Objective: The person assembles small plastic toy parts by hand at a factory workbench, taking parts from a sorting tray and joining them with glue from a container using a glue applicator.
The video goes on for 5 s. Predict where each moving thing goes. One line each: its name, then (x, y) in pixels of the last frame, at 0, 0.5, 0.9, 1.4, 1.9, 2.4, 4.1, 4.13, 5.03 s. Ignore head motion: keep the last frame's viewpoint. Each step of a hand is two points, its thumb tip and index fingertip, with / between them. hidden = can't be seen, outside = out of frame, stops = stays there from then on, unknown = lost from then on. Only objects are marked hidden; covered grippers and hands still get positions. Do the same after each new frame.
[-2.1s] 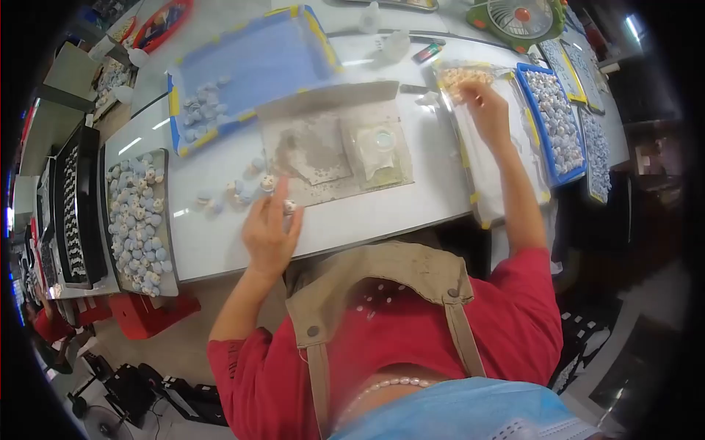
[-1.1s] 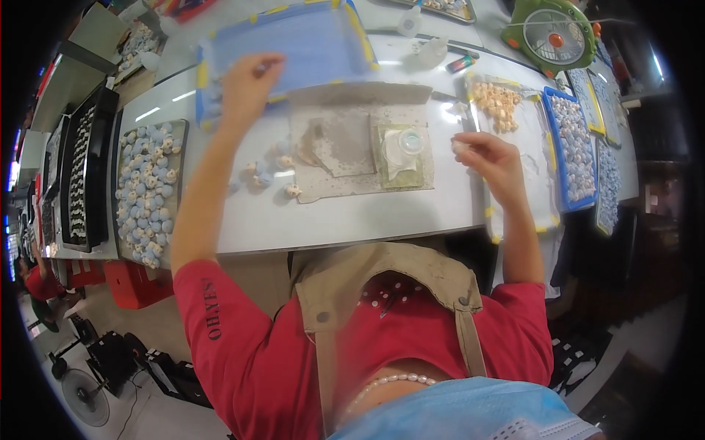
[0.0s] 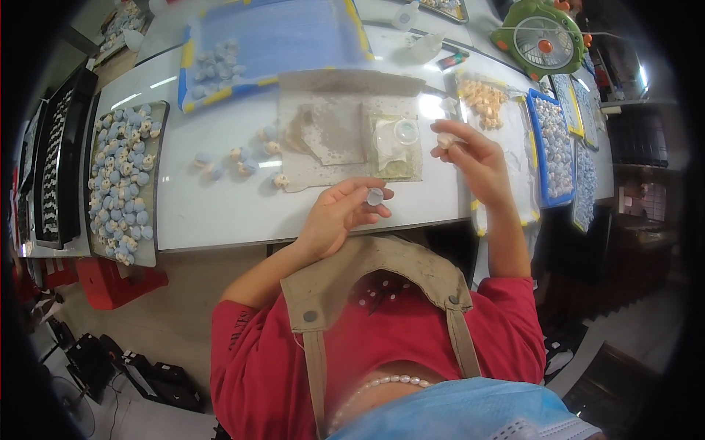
light blue toy cap: (374, 197) (370, 194) (371, 191) (391, 168) (395, 165) (391, 169) hidden hidden (277, 187)
cream toy face piece: (445, 140) (414, 130) (405, 129) (406, 127) (404, 165) (397, 169) hidden hidden (279, 193)
left hand: (368, 189)/(382, 184) (357, 191)/(369, 179) (356, 187)/(368, 176) (377, 168)/(386, 152) (390, 165)/(397, 152) (385, 173)/(386, 156) (288, 179)/(285, 165) (287, 173)/(284, 159) (270, 56)/(275, 47)
right hand: (447, 151)/(441, 126) (431, 137)/(421, 119) (431, 135)/(413, 122) (435, 132)/(415, 123) (422, 164)/(409, 150) (405, 172)/(402, 161) (493, 124)/(491, 120) (493, 124)/(492, 120) (485, 139)/(481, 124)

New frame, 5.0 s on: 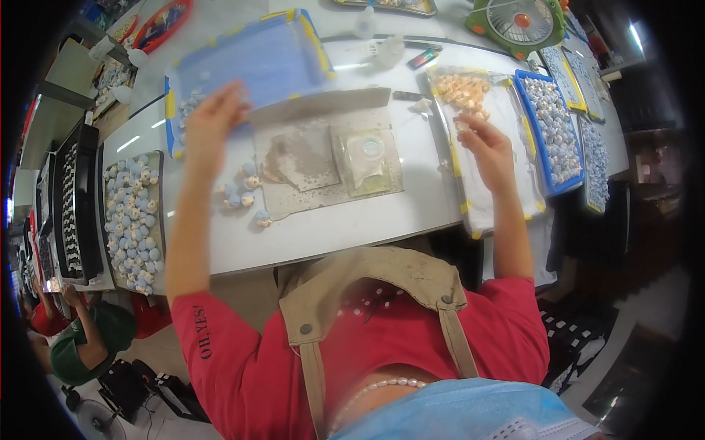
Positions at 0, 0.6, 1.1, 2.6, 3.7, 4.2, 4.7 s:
light blue toy cap: (241, 96) (354, 190) (356, 187) (329, 192) (362, 176) (353, 184) (349, 189)
cream toy face piece: (462, 124) (417, 147) (409, 149) (363, 143) (365, 177) (357, 184) (352, 189)
left hand: (231, 98)/(237, 86) (341, 187)/(356, 171) (344, 188)/(358, 170) (325, 194)/(333, 177) (355, 180)/(362, 162) (355, 189)/(357, 167) (351, 193)/(354, 173)
right hand: (465, 133)/(460, 117) (425, 152)/(415, 138) (418, 154)/(410, 136) (385, 142)/(380, 132) (379, 178)/(377, 166) (371, 184)/(367, 174) (360, 193)/(354, 179)

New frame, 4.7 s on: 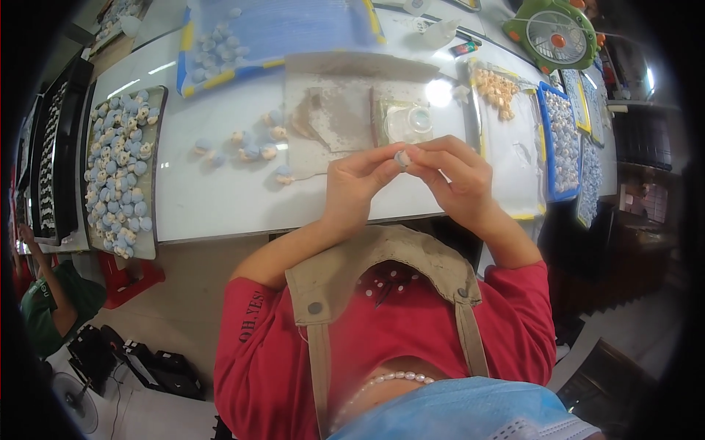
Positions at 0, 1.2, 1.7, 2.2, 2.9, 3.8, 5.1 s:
light blue toy cap: (401, 159) (331, 187) (281, 170) stops
cream toy face piece: (405, 159) (338, 187) (286, 171) stops
light blue toy cap: (235, 12) (235, 12) (235, 12) outside (379, 195) (393, 166) (401, 154)
cream toy face piece: hidden hidden (504, 114) (476, 129) (426, 118) (418, 116) (408, 154)
left hand: (395, 165)/(397, 145) (339, 193)/(343, 165) (240, 48)/(237, 39) (246, 5)/outside (373, 191)/(381, 179) (382, 165)/(392, 151) (396, 163)/(398, 140)
right hand: (410, 165)/(412, 150) (516, 116)/(514, 112) (504, 120)/(506, 114) (479, 134)/(475, 119) (438, 125)/(439, 112) (435, 123)/(427, 113) (416, 159)/(414, 146)

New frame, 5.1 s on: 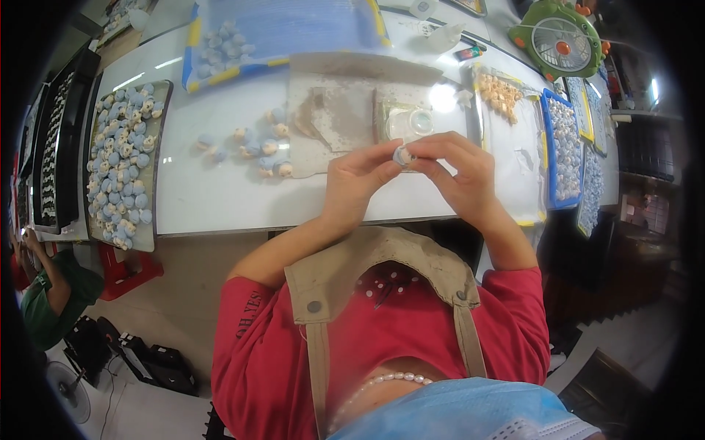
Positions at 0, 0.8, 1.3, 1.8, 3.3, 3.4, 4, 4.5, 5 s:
clear plastic glue bottle: (445, 36) (445, 36) (445, 36) (445, 36) (462, 114) (463, 115) (461, 106) (453, 40) (446, 44)
light blue toy cap: (401, 156) (415, 175) (423, 191) (375, 194) hidden hidden hidden hidden hidden
cream toy face piece: (408, 156) (419, 171) (401, 183) (382, 195) hidden hidden hidden hidden hidden
bunch of blue and cream toy heads: (248, 142) (248, 142) (248, 142) (248, 142) (204, 134) (204, 134) (204, 142) (205, 147) (205, 147)
left hand: (396, 165)/(398, 142) (402, 163)/(419, 164) (412, 181)/(418, 181) (383, 201)/(383, 185) (237, 137)/(230, 125) (238, 137)/(232, 125) (234, 135)/(229, 119) (247, 31)/(224, 22) (265, 39)/(257, 36)
right hand: (416, 162)/(414, 149) (416, 177)/(421, 161) (415, 194)/(419, 182) (401, 212)/(400, 195) (463, 115)/(460, 102) (466, 114)/(463, 104) (459, 112)/(460, 92) (440, 46)/(453, 36) (518, 87)/(515, 88)

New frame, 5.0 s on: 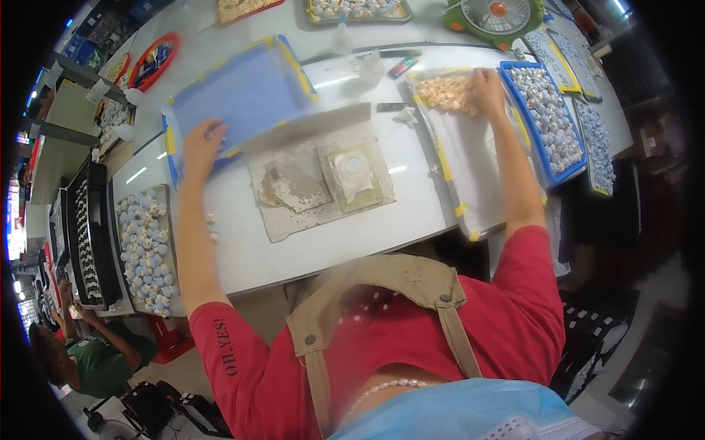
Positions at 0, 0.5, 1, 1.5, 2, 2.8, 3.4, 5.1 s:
light blue toy cap: hidden hidden (177, 112) (293, 187) (324, 214) (328, 214) (343, 195) (353, 218)
cream toy face piece: hidden hidden (468, 134) (462, 135) (405, 163) (339, 164) (341, 161) (351, 213)
left hand: (222, 128)/(217, 126) (228, 130)/(225, 121) (185, 115)/(178, 103) (294, 199)/(284, 175) (322, 225)/(318, 200) (322, 218)/(329, 199) (337, 200)/(346, 182) (337, 213)/(361, 206)
right hand: (469, 70)/(467, 72) (483, 116)/(474, 110) (472, 136)/(475, 130) (468, 136)/(465, 121) (413, 164)/(406, 149) (368, 159)/(354, 152) (365, 157)/(356, 148) (353, 224)/(340, 203)

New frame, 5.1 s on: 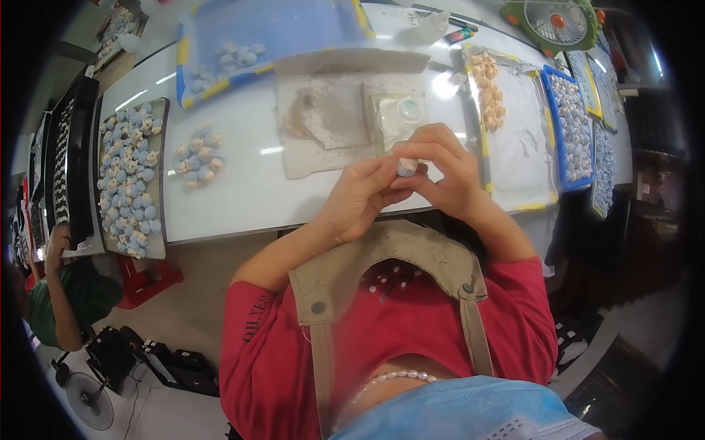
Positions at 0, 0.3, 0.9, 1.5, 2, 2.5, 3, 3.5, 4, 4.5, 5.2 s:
light blue toy cap: (405, 170) (348, 167) (261, 166) (238, 156) stops
cream toy face piece: (408, 164) (350, 162) (265, 165) (234, 161) stops
light blue toy cap: hidden hidden hidden hidden (348, 121) (363, 156) (374, 154) (395, 141) (402, 142) (390, 154) (411, 179)
cream toy face piece: hidden hidden hidden (506, 133) (475, 137) (437, 115) (411, 108) (412, 107) (411, 141) (394, 151) (413, 173)
left hand: (387, 160)/(407, 160) (419, 176)/(420, 153) (276, 170)/(268, 149) (260, 47)/(262, 37) (343, 128)/(339, 96) (363, 170)/(366, 142) (361, 153)/(373, 138) (386, 141)/(393, 128) (395, 147)/(401, 130) (385, 162)/(386, 139) (399, 164)/(414, 158)
right hand: (402, 177)/(401, 150) (415, 189)/(416, 171) (509, 122)/(508, 116) (506, 137)/(506, 127) (482, 144)/(473, 124) (444, 123)/(441, 105) (430, 115)/(421, 102) (431, 111)/(423, 97) (423, 145)/(419, 131) (405, 156)/(397, 143) (406, 188)/(407, 166)

